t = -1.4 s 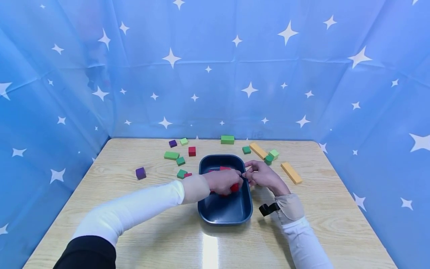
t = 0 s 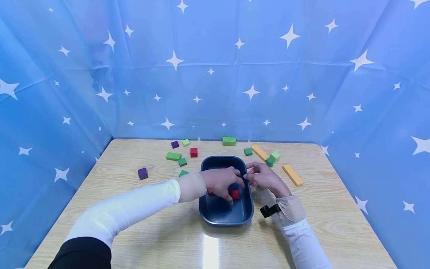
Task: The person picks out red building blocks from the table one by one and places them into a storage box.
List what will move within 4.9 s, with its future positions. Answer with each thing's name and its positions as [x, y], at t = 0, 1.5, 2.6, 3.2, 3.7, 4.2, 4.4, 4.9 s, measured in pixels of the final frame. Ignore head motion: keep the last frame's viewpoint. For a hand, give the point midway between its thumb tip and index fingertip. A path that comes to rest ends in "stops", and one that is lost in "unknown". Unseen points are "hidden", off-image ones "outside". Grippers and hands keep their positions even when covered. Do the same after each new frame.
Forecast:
red cube block: [194, 152] [194, 152] [197, 153] [195, 150] [203, 145] [221, 161] [225, 169] [235, 191]
left hand: [245, 197] [207, 143] [202, 155] [201, 151] [210, 147] [228, 164] [232, 173] [241, 197]

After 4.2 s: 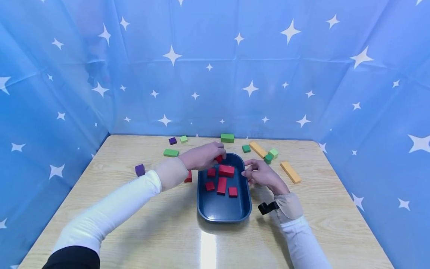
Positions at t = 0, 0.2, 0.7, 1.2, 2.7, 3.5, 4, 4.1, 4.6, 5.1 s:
red cube block: [219, 158] [224, 167] [234, 189] [235, 207] stops
red cube block: [189, 177] [189, 177] [189, 177] [189, 177] [189, 177] [189, 177] [188, 175] [188, 176] [187, 173] [207, 181]
left hand: [226, 162] [231, 170] [239, 195] [241, 211] [228, 172] [199, 170] [197, 177] [196, 178] [194, 174] [215, 185]

